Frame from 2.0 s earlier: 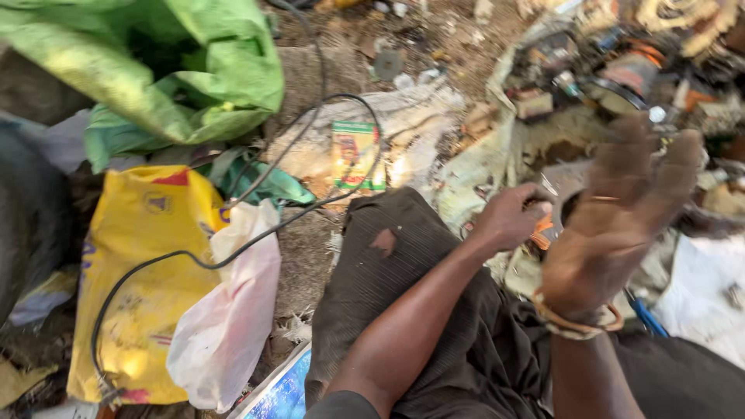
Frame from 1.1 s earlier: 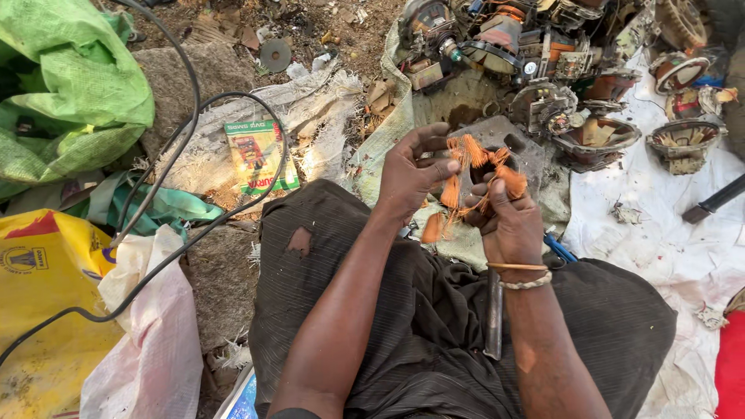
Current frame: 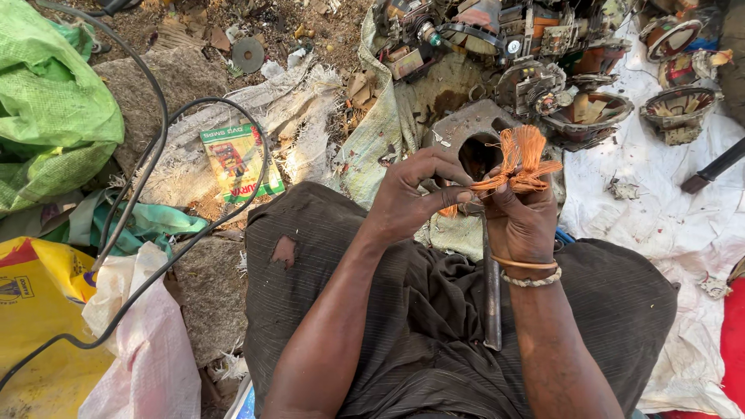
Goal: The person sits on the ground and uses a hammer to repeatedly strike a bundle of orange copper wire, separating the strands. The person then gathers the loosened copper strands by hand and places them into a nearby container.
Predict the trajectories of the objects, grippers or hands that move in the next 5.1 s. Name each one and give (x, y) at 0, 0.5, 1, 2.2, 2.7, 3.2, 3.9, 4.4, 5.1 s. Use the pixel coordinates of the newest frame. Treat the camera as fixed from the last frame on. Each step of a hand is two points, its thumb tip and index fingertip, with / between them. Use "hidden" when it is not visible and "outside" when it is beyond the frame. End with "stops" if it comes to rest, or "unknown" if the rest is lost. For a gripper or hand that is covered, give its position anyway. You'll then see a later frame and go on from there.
orange copper wire bundle: (516, 163) (510, 162) (496, 172) (492, 182) (441, 197) (449, 201) (438, 176) (433, 184) (435, 178)
metal hammer: (491, 279) (491, 279) (491, 279) (491, 279) (491, 279) (491, 279) (491, 279) (493, 257) (481, 227)
left hand: (469, 201)/(468, 183) (477, 207)/(475, 186) (471, 199)/(465, 187) (444, 169)/(418, 154) (460, 207)/(462, 195) (445, 192)/(439, 180) (430, 180)/(437, 163) (446, 199)/(431, 177) (439, 199)/(437, 163)
right hand: (506, 184)/(514, 165) (498, 183)/(515, 164) (487, 193)/(507, 170) (512, 197)/(507, 173) (488, 226)/(481, 210) (461, 227)/(470, 214) (472, 191)/(464, 186) (486, 238)/(474, 234) (462, 226)/(477, 191)

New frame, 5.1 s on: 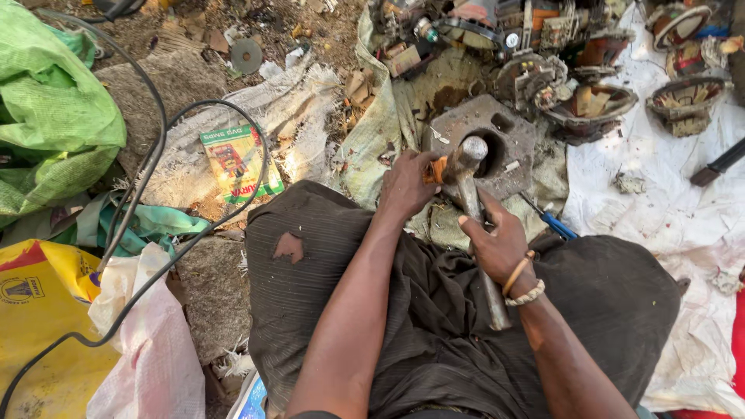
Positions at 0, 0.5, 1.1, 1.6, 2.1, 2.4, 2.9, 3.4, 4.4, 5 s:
orange copper wire bundle: (435, 170) (440, 168) (436, 173) (443, 177) (447, 177) (449, 168) (454, 171) (461, 177) hidden (466, 178)
metal hammer: (476, 215) (475, 214) (476, 226) (496, 269) stops
left hand: (440, 191)/(437, 155) (443, 188)/(438, 155) (439, 187)/(436, 153) (442, 188)/(443, 170) (455, 174)/(451, 168) (434, 160)/(431, 161) (457, 189)/(454, 167) (459, 179)/(463, 160) (474, 198)/(477, 197) (462, 189)/(456, 155)
right hand: (462, 217)/(477, 182) (469, 211)/(491, 176) (472, 220)/(484, 189) (488, 201)/(501, 175) (469, 179)/(473, 166) (474, 172)/(475, 165) (477, 182)/(480, 163) (479, 194)/(479, 178) (505, 209)/(499, 191) (536, 141)/(539, 120)

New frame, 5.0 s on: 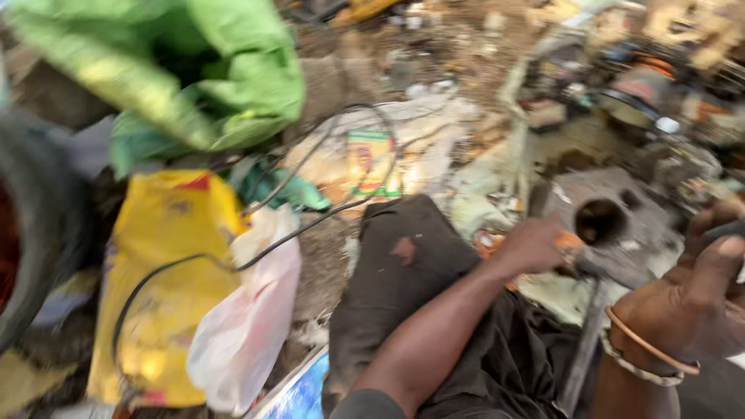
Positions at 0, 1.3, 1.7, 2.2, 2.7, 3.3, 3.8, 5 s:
orange copper wire bundle: (563, 242) (550, 265) (574, 253) (556, 278) (559, 259) (574, 272) (567, 289) (567, 263)
left hand: (555, 251)/(560, 217) (570, 224)/(568, 226) (574, 257)/(566, 252) (575, 247)/(570, 251) (576, 248)/(566, 247) (573, 256)/(566, 231) (571, 270)/(573, 259) (581, 252)/(573, 248)
right hand: (688, 225)/(701, 207) (560, 275)/(551, 268) (569, 272)/(571, 259) (555, 293)/(549, 281) (577, 279)/(587, 262) (602, 270)/(602, 259) (600, 269)/(601, 261) (583, 265)/(593, 256)

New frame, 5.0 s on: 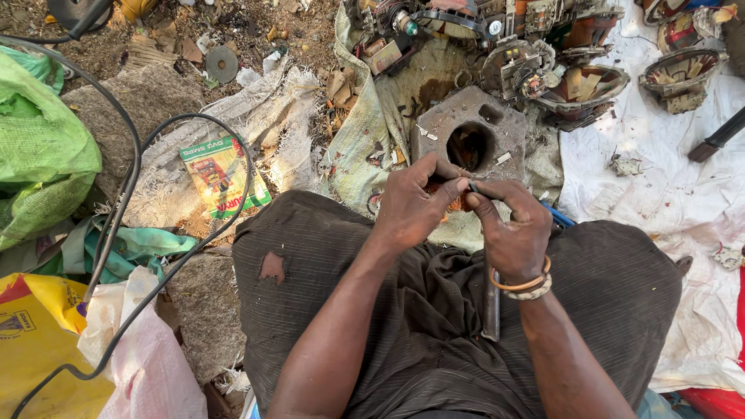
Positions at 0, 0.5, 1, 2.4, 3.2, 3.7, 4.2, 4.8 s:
orange copper wire bundle: (455, 200) (450, 204) (424, 185) (431, 197) (439, 208) (452, 205) hidden hidden
left hand: (462, 185)/(456, 183) (472, 198)/(458, 172) (422, 174)/(413, 161) (441, 188)/(431, 173) (444, 177)/(445, 182) (458, 189)/(455, 182) (461, 194)/(459, 183) (458, 184)/(450, 181)
right hand: (469, 197)/(475, 183) (469, 190)/(470, 173) (486, 192)/(502, 181) (458, 204)/(471, 182) (461, 205)/(467, 189) (463, 194)/(464, 183) (465, 196)/(452, 189) (461, 192)/(444, 187)

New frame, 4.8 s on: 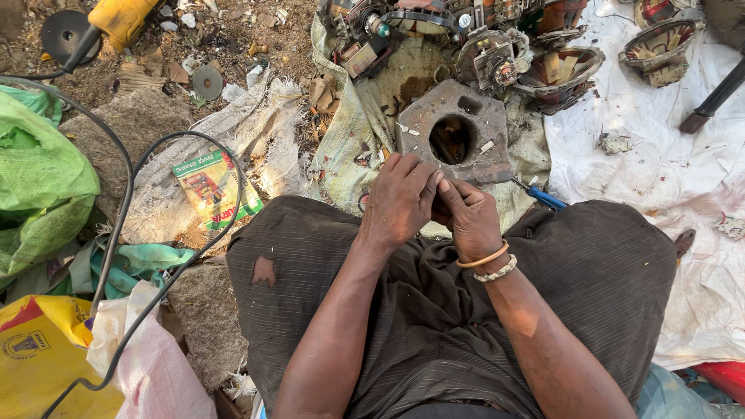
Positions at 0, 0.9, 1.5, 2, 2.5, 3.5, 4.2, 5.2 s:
orange copper wire bundle: hidden (358, 146) (380, 159) (393, 137) (405, 170) (449, 169) (445, 161) (446, 180)
left hand: (438, 176)/(430, 173) (351, 125)/(350, 126) (419, 154)/(418, 155) (375, 124)/(376, 119) (400, 137)/(400, 135) (430, 178)/(436, 153) (439, 189)/(441, 143) (436, 169)/(436, 163)
right hand: (445, 184)/(430, 181) (418, 224)/(423, 220) (447, 165)/(416, 166) (418, 156)/(417, 148) (424, 163)/(428, 136) (475, 154)/(484, 143) (475, 155)/(473, 148) (451, 185)/(456, 165)

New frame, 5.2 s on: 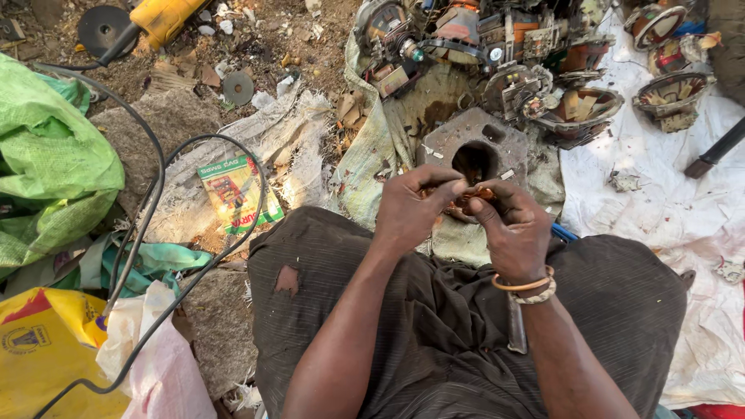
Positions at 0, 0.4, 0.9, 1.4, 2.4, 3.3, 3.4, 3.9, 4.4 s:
orange copper wire bundle: (468, 198) (456, 203) (467, 193) (482, 187) (474, 233) (478, 230) (492, 239) (474, 237) (466, 216)
left hand: (460, 187)/(459, 180) (448, 182)/(444, 177) (443, 195)/(446, 183) (448, 205)/(454, 192) (457, 209)/(458, 202) (436, 226)/(440, 209) (420, 232)/(423, 211) (192, 207)/(138, 178) (452, 227)/(447, 206)
right hand: (472, 203)/(479, 184) (471, 192)/(476, 178) (478, 188)/(486, 178) (477, 184)/(486, 177) (491, 228)/(502, 221) (496, 235)/(506, 230) (510, 234)/(521, 228) (497, 238)/(505, 227) (532, 245)/(479, 220)

